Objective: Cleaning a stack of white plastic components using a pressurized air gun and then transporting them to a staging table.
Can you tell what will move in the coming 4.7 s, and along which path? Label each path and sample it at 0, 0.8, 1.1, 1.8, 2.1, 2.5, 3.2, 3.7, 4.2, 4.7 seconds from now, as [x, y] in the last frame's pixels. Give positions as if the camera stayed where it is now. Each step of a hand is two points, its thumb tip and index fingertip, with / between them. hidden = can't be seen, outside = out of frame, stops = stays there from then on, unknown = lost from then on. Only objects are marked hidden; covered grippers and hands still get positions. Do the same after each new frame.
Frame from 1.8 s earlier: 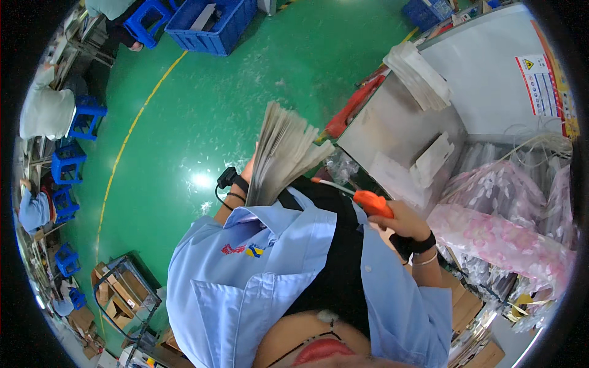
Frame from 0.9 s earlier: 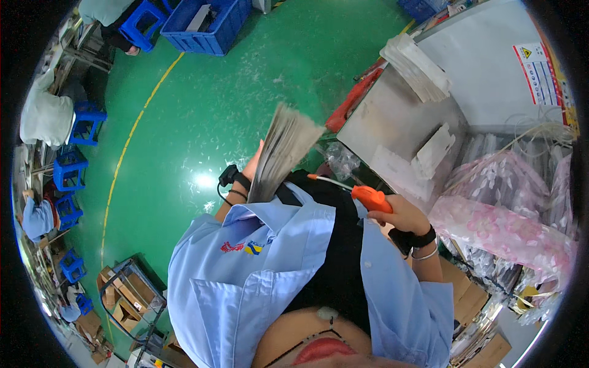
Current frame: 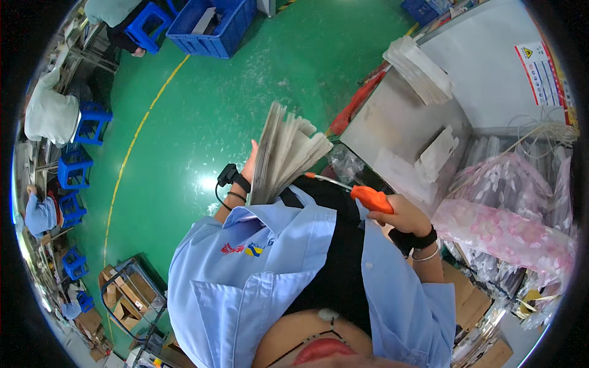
orange air gun: [370, 198] [372, 204] [376, 204] [387, 197] [419, 182] [395, 180] [419, 165] [420, 170] [400, 156] [385, 116]
stack of white plastic sheets: [282, 155] [282, 160] [288, 162] [314, 164] [360, 119] [382, 103] [377, 111] [379, 109] [325, 133] [313, 92]
left hand: [252, 141]/[275, 144] [251, 144]/[277, 151] [260, 146]/[284, 156] [312, 156]/[311, 159] [362, 131]/[356, 116] [382, 114]/[381, 102] [380, 123]/[378, 106] [379, 119]/[370, 106] [313, 115]/[323, 132] [299, 75]/[312, 93]
right hand: [370, 211]/[377, 207] [372, 219]/[378, 216] [375, 219]/[382, 216] [385, 212]/[387, 209] [413, 190]/[409, 196] [395, 188]/[391, 195] [417, 173]/[412, 175] [418, 180]/[414, 180] [407, 170]/[406, 176] [385, 127]/[390, 140]

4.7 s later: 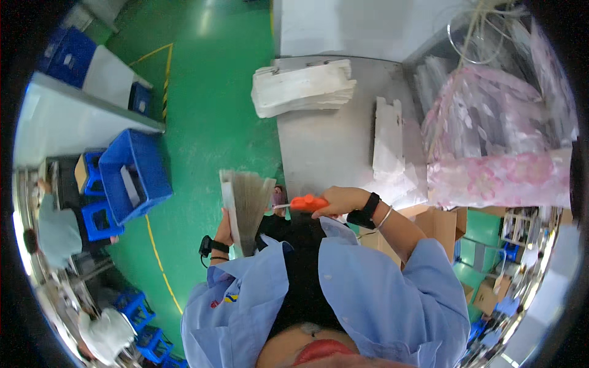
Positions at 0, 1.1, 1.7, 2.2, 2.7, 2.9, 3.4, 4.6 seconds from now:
orange air gun: [307, 203] [381, 211] [404, 140] [391, 139] [364, 126] [385, 139] [375, 147] [361, 132]
stack of white plastic sheets: [245, 207] [309, 80] [301, 76] stops
stack of white plastic sheets: [388, 138] [388, 138] [383, 136] [378, 137] [353, 115] [350, 125] [341, 150] [333, 162]
left hand: [223, 207]/[246, 205] [315, 63]/[306, 42] [385, 144]/[369, 133] [383, 143]/[365, 125] [351, 128]/[343, 119] [347, 129]/[340, 120] [338, 161]/[331, 147] [307, 185]/[298, 154]
right hand: [314, 221]/[330, 217] [372, 216]/[372, 220] [398, 145]/[407, 146] [384, 143]/[386, 150] [369, 136]/[365, 135] [380, 143]/[378, 145] [366, 167]/[378, 144] [354, 163]/[367, 132]

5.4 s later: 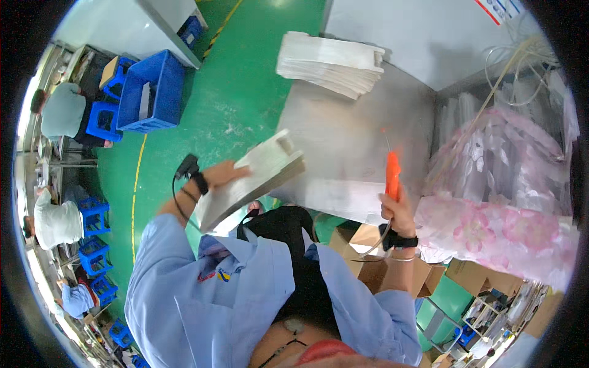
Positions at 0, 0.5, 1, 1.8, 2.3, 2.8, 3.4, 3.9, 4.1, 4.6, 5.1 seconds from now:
orange air gun: [393, 175] [241, 223] [239, 242] [252, 239] [246, 228] [267, 188] [283, 196] [265, 193] [240, 245] [251, 214] [249, 230]
stack of white plastic sheets: [251, 178] [213, 212] [211, 206] [219, 201] [215, 197] [215, 200] [210, 204] [214, 208] [213, 207] [210, 204] [214, 201]
left hand: [252, 171]/[244, 177] [195, 210]/[210, 215] [187, 206]/[208, 207] [198, 208]/[214, 206] [192, 201]/[214, 203] [193, 199]/[212, 204] [190, 200]/[206, 204] stops
right hand: [394, 198]/[387, 185] [242, 248]/[249, 246] [241, 260]/[245, 247] [253, 259]/[266, 254] [248, 247]/[258, 244] [259, 185]/[256, 187] [277, 187]/[265, 190] [243, 208]/[244, 200] [227, 247]/[225, 237] [252, 230]/[258, 226] [249, 247]/[265, 246]

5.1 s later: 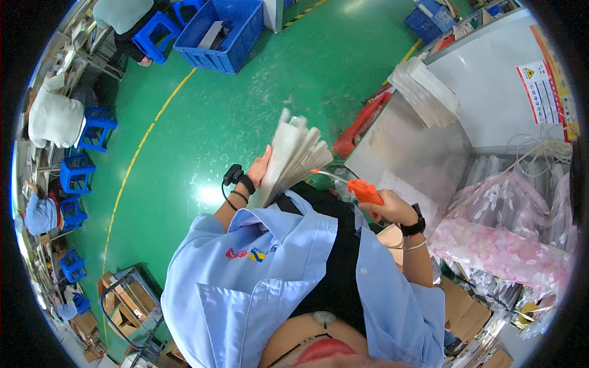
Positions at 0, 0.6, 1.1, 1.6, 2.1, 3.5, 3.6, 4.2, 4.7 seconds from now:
orange air gun: [364, 191] [370, 191] [371, 192] [375, 203] [374, 205] [371, 204] [370, 202] [371, 201] [375, 207]
stack of white plastic sheets: [292, 157] [293, 157] [295, 154] [300, 161] [303, 172] [299, 157] [296, 161] [302, 152] [297, 160]
left hand: [268, 147]/[278, 155] [270, 143]/[280, 157] [272, 142]/[283, 154] [284, 147]/[289, 162] [289, 147]/[291, 162] [275, 142]/[297, 155] [274, 144]/[294, 157] [280, 144]/[298, 152] [278, 144]/[296, 150]
right hand: [363, 206]/[369, 210] [368, 202]/[374, 207] [367, 211]/[375, 215] [371, 217]/[380, 223] [371, 219]/[379, 226] [368, 217]/[377, 222] [366, 219]/[375, 225] [369, 219]/[377, 223] [373, 219]/[382, 225]

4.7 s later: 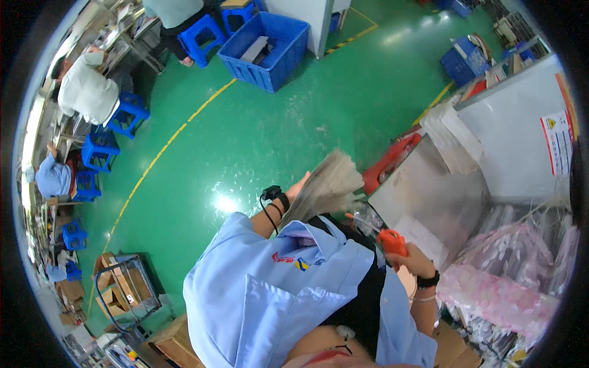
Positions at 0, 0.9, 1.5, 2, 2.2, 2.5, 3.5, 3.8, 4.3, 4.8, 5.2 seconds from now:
orange air gun: [392, 243] [386, 240] [394, 231] [394, 231] [389, 236] [388, 234] [391, 232] [389, 232] [395, 210] [379, 234] [384, 235]
stack of white plastic sheets: [324, 189] [313, 184] [322, 180] [317, 183] [317, 181] [313, 180] [313, 179] [318, 177] [303, 139] [294, 146] [304, 151]
left hand: [308, 171]/[324, 179] [297, 170]/[314, 177] [305, 170]/[310, 179] [291, 162]/[315, 173] [289, 164]/[314, 173] [289, 164]/[312, 174] [290, 166]/[311, 176] [300, 169]/[310, 176] [286, 137]/[308, 132] [276, 141]/[304, 135] [283, 140]/[309, 139]
right hand: [388, 255]/[396, 261] [382, 254]/[389, 257] [390, 243]/[395, 249] [388, 249]/[393, 252] [386, 249]/[394, 253] [384, 250]/[390, 252] [386, 250]/[392, 254] [386, 246]/[391, 249] [387, 231]/[384, 223] [378, 242]/[380, 241] [381, 250]/[385, 250]

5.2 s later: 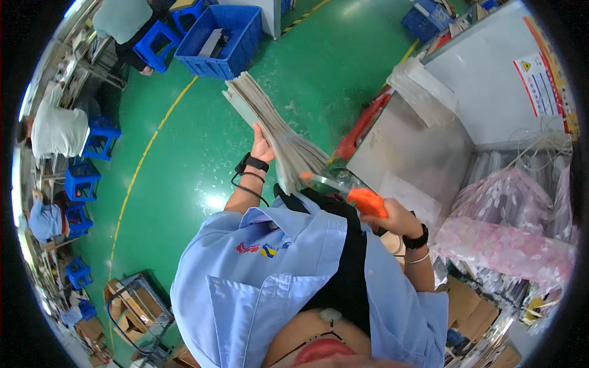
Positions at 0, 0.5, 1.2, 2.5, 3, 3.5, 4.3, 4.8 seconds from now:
orange air gun: [366, 201] [369, 195] [373, 186] [381, 215] [377, 210] [373, 213] [370, 198] [372, 205]
stack of white plastic sheets: [274, 132] [264, 133] [265, 132] [301, 178] [295, 167] [297, 164] [268, 128] [259, 136]
left hand: [251, 124]/[278, 118] [250, 123]/[268, 120] [246, 123]/[271, 118] [281, 159]/[287, 175] [265, 151]/[284, 166] [264, 150]/[287, 163] [251, 114]/[273, 118] [254, 118]/[265, 124]
right hand: [365, 217]/[370, 217] [367, 215]/[372, 216] [367, 204]/[370, 204] [383, 233]/[383, 230] [375, 227]/[380, 230] [373, 231]/[376, 231] [364, 226]/[367, 222] [372, 217]/[375, 216]

